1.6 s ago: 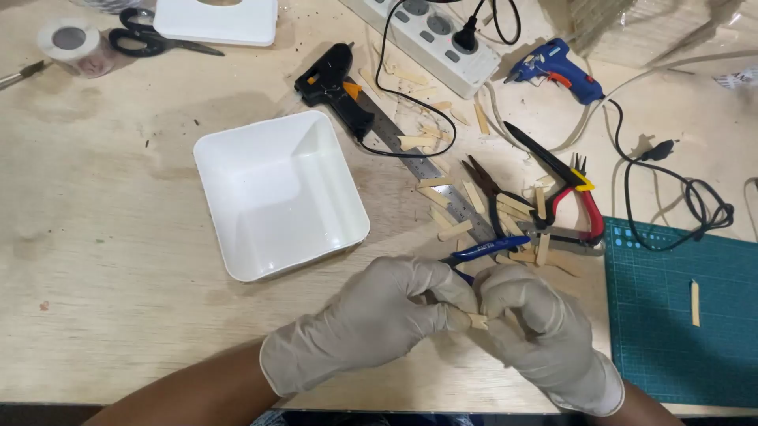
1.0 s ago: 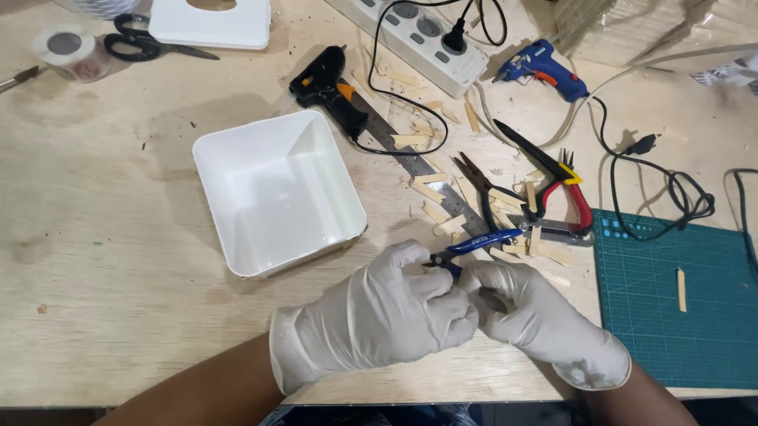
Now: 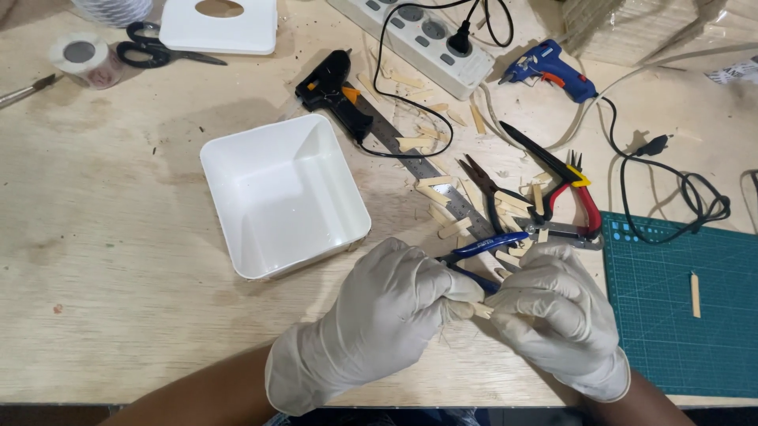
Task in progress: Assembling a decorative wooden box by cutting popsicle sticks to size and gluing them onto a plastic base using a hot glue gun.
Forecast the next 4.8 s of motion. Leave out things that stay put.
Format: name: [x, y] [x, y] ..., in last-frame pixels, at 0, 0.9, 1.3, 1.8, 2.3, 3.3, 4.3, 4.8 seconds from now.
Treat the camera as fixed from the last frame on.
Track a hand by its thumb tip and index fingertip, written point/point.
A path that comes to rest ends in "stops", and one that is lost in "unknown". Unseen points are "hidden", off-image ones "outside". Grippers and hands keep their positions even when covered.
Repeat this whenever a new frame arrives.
blue-handled flush cutters: [469, 260] [469, 260] [469, 260] [469, 260] [469, 260] [469, 260] [512, 282] [494, 260]
wooden popsicle stick: [478, 310] [475, 296] [458, 293] [482, 299] [453, 289] [431, 260] [442, 256] [430, 255]
left hand: [472, 303]/[472, 292] [478, 325]/[473, 283] [465, 296]/[463, 286] [466, 298]/[445, 324] [460, 284]/[443, 303] [435, 253]/[441, 263] [433, 265]/[446, 261] [431, 266]/[434, 258]
right hand: [495, 296]/[516, 285] [477, 298]/[495, 303] [485, 307]/[497, 291] [515, 290]/[517, 306] [490, 278]/[493, 279] [494, 268]/[501, 242] [500, 286]/[519, 243] [479, 260]/[523, 216]

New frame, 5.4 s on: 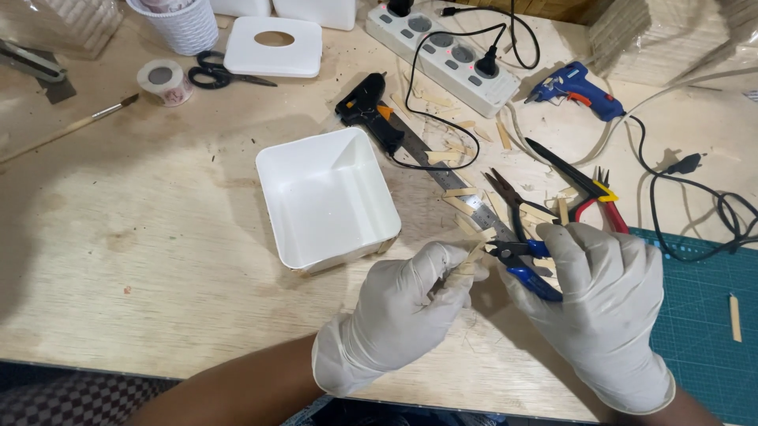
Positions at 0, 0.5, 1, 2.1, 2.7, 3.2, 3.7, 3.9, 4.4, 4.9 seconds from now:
white square plastic box: [328, 199] [328, 199] [328, 199] [328, 199] [328, 199] [328, 199] [328, 199] [328, 199] [328, 199] [363, 218]
blue-handled flush cutters: [521, 259] [522, 258] [522, 257] [509, 252] [504, 269] [489, 265] stops
black hot glue gun: [367, 109] [367, 109] [367, 109] [367, 109] [367, 109] [367, 109] [367, 109] [367, 109] [367, 109] [410, 75]
wooden popsicle stick: [467, 263] [466, 264] [472, 264] [472, 248] [159, 172] [227, 111] [234, 113] [253, 105] [282, 76] [319, 101]
left hand: [465, 278]/[465, 265] [465, 277]/[472, 268] [469, 278]/[469, 276] [475, 255]/[479, 253] [185, 184]/[183, 139] [230, 122]/[235, 102] [238, 140]/[247, 117] [260, 127]/[267, 109] [287, 104]/[282, 89] [313, 128]/[308, 110]
right hand: [504, 257]/[549, 225] [496, 255]/[553, 233] [494, 256]/[554, 226] [488, 273]/[515, 228] [495, 261]/[504, 228] [427, 180]/[437, 161] [414, 145]/[418, 147] [466, 140]/[467, 147] [381, 126]/[396, 101] [406, 108]/[423, 73]

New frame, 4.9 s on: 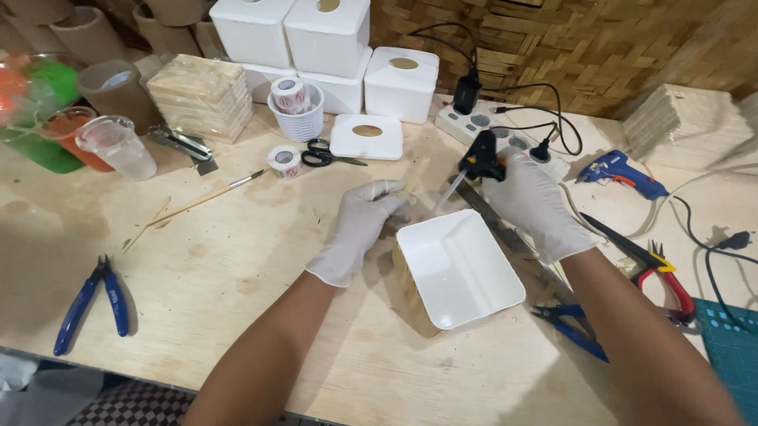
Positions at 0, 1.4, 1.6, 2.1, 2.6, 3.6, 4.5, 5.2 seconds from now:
black hot glue gun: [482, 160] [488, 152] [472, 166] [467, 174] [467, 174] [466, 175] [454, 164] [435, 174]
wooden popsicle stick: [413, 179] [415, 173] [414, 177] [419, 178] [418, 180] [418, 180] [388, 153] [457, 195]
left hand: [408, 199]/[402, 185] [419, 199]/[415, 197] [419, 200]/[416, 197] [421, 201]/[417, 197] [423, 205]/[418, 201] [421, 204]/[417, 201] [395, 183]/[394, 180] [453, 229]/[456, 226]
right hand: [483, 185]/[494, 159] [481, 157]/[475, 172] [472, 174]/[474, 187] [462, 180]/[468, 193] [465, 183]/[473, 198] [469, 184]/[478, 203] [454, 180]/[459, 172] [463, 215]/[454, 220]

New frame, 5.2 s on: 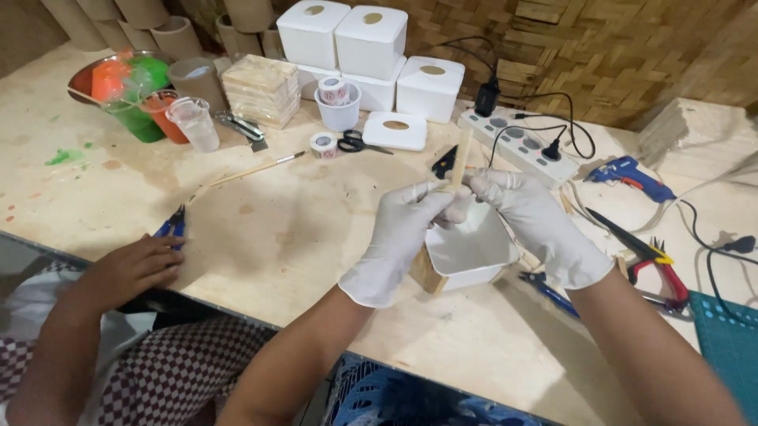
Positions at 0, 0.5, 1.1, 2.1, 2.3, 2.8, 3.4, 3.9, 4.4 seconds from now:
white square plastic box: [467, 248] [467, 248] [464, 236] [489, 279] [489, 277] [487, 277] [488, 282] stops
wooden popsicle stick: [461, 162] [551, 225] [620, 286] [519, 288] [516, 285] [512, 288] [513, 292] [507, 293] [502, 292]
left hand: [455, 188]/[459, 190] [535, 255]/[535, 256] [491, 282]/[490, 266] [495, 288]/[490, 303] [497, 286]/[511, 288] [494, 290]/[482, 306] [500, 294]/[489, 310] [495, 295]/[492, 310] [487, 293]/[493, 301]
right hand: [463, 176]/[457, 183] [533, 245]/[527, 240] [596, 300]/[591, 291] [542, 308]/[548, 303] [540, 302]/[546, 301] [556, 295]/[547, 293] [558, 299]/[545, 298] [578, 315]/[547, 299] [567, 304]/[537, 298]

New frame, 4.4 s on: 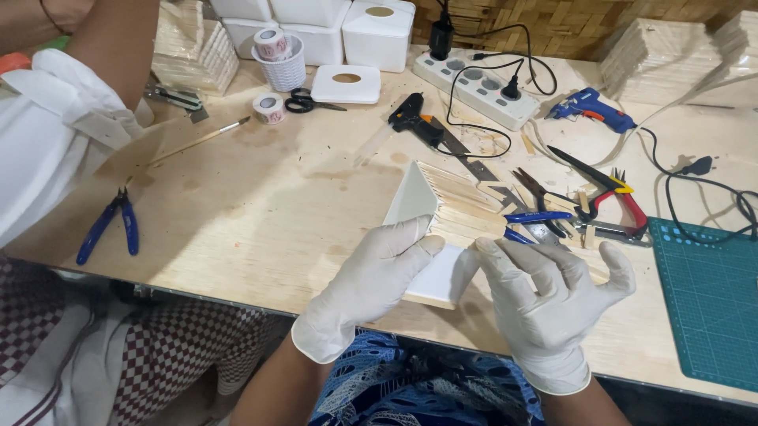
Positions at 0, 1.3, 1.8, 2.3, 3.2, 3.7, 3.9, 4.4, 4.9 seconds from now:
white square plastic box: [442, 233] [446, 240] [446, 241] [438, 226] [376, 177] [376, 180] [376, 180] [377, 177] [384, 178]
wooden popsicle stick: [455, 237] [465, 253] [464, 253] [465, 241] [398, 205] [401, 217] [401, 217] [401, 216] [409, 216]
left hand: [438, 240]/[447, 248] [445, 250]/[433, 267] [450, 254]/[440, 261] [455, 254]/[461, 238] [392, 197]/[400, 182] [355, 190]/[360, 175] [339, 204]/[349, 196] [355, 205]/[353, 203] [365, 207]/[361, 204]
right hand: [520, 241]/[487, 239] [479, 261]/[509, 216] [478, 255]/[510, 214] [467, 247]/[506, 207] [474, 251]/[479, 225] [452, 263]/[451, 248] [415, 281]/[414, 245] [388, 285]/[386, 219] [386, 288]/[389, 223]

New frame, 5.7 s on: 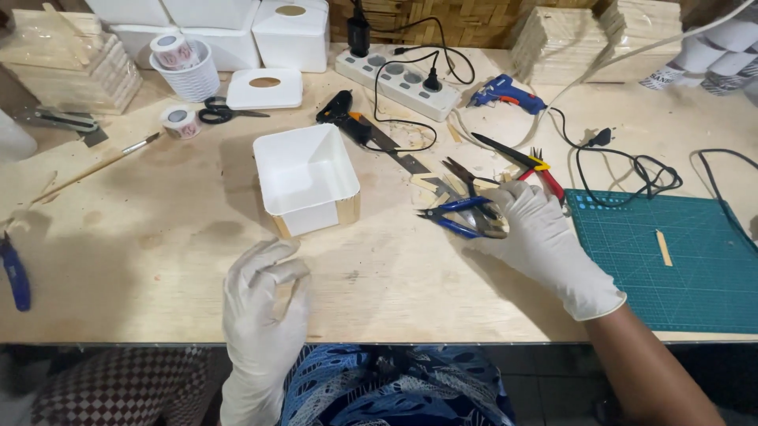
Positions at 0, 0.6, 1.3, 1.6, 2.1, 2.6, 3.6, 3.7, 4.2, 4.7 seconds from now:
blue-handled flush cutters: [455, 215] [514, 158] [561, 134] [562, 134] [557, 136] [485, 188] [432, 206] [435, 219] [432, 219] [428, 221]
wooden popsicle stick: hidden hidden hidden hidden [511, 196] [415, 202] [381, 204] [386, 203] [391, 216] [382, 218]
left hand: [299, 274]/[302, 271] [358, 271]/[359, 276] [494, 231]/[493, 225] [473, 222]/[469, 225] [469, 222]/[473, 218] [415, 242]/[421, 226] [377, 233]/[389, 232] [381, 232]/[392, 232] [388, 232]/[388, 225] [389, 238]/[384, 225]
right hand: [465, 244]/[483, 193] [517, 177]/[508, 160] [580, 127]/[536, 132] [580, 127]/[538, 134] [569, 133]/[534, 135] [479, 211]/[475, 181] [446, 218]/[419, 220] [446, 227]/[423, 224] [420, 238]/[430, 202] [427, 238]/[434, 200]

